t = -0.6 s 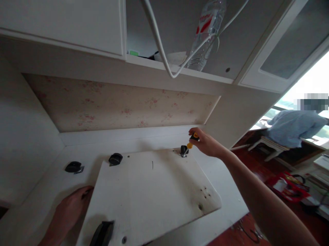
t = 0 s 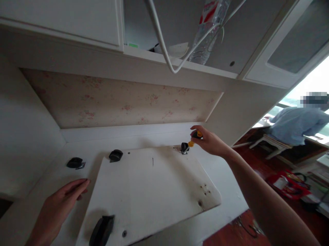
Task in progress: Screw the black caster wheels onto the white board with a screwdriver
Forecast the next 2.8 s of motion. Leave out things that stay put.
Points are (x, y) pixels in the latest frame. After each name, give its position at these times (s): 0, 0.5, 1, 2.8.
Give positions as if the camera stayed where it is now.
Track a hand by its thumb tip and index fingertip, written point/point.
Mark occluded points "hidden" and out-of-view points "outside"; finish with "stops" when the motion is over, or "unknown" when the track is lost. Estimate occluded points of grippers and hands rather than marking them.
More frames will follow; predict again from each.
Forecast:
small metal screw: (89, 180) (95, 187) (99, 189) (127, 189)
left hand: (86, 183)/(85, 182) (92, 194)/(91, 190) (97, 192)/(96, 191) (129, 192)/(125, 189)

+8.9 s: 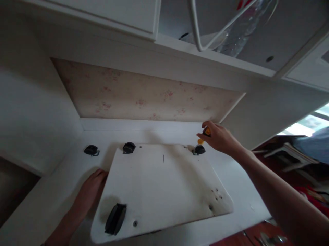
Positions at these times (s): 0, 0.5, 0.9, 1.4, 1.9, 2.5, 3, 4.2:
yellow and black screwdriver: (203, 137) (203, 137) (206, 136) (205, 137) (206, 136) (206, 136) (205, 138) (235, 197)
small metal screw: hidden (103, 166) (121, 174) (123, 172) (126, 174) (125, 173) (126, 173) (164, 181)
left hand: (106, 181)/(112, 179) (103, 169)/(104, 169) (121, 175)/(119, 172) (123, 174)/(122, 175) (127, 176)/(125, 177) (126, 175)/(125, 177) (127, 175)/(127, 174) (159, 195)/(159, 180)
right hand: (199, 133)/(201, 129) (200, 133)/(202, 127) (203, 131)/(203, 126) (204, 132)/(204, 130) (205, 132)/(203, 125) (204, 131)/(205, 127) (201, 130)/(207, 130) (261, 192)/(263, 195)

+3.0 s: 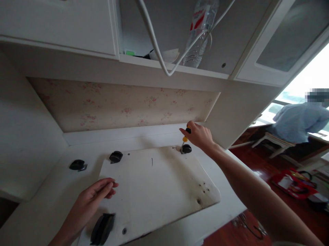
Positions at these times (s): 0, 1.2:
yellow and black screwdriver: (186, 136) (202, 182)
small metal screw: (113, 182) (146, 181)
left hand: (113, 183)/(115, 182) (140, 194)/(143, 181)
right hand: (181, 130)/(187, 129) (220, 173)/(223, 176)

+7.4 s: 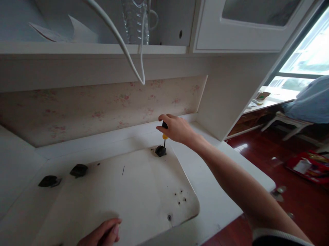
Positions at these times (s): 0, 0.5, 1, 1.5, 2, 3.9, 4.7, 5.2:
right hand: (160, 127)/(157, 120) (160, 126)/(157, 117) (157, 126)/(159, 122) (159, 128)/(159, 122) (157, 130)/(159, 123) (156, 129)/(161, 122) (154, 130)/(163, 125) (153, 130)/(160, 124)

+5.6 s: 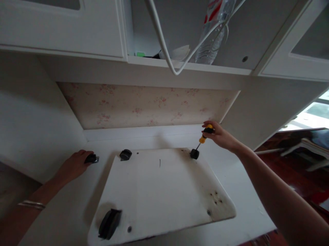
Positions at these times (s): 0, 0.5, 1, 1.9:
black caster wheel: (91, 159) (139, 151) (217, 192) (222, 193)
left hand: (89, 160)/(93, 155) (138, 154)/(141, 148) (209, 189)/(223, 195) (218, 197)/(230, 193)

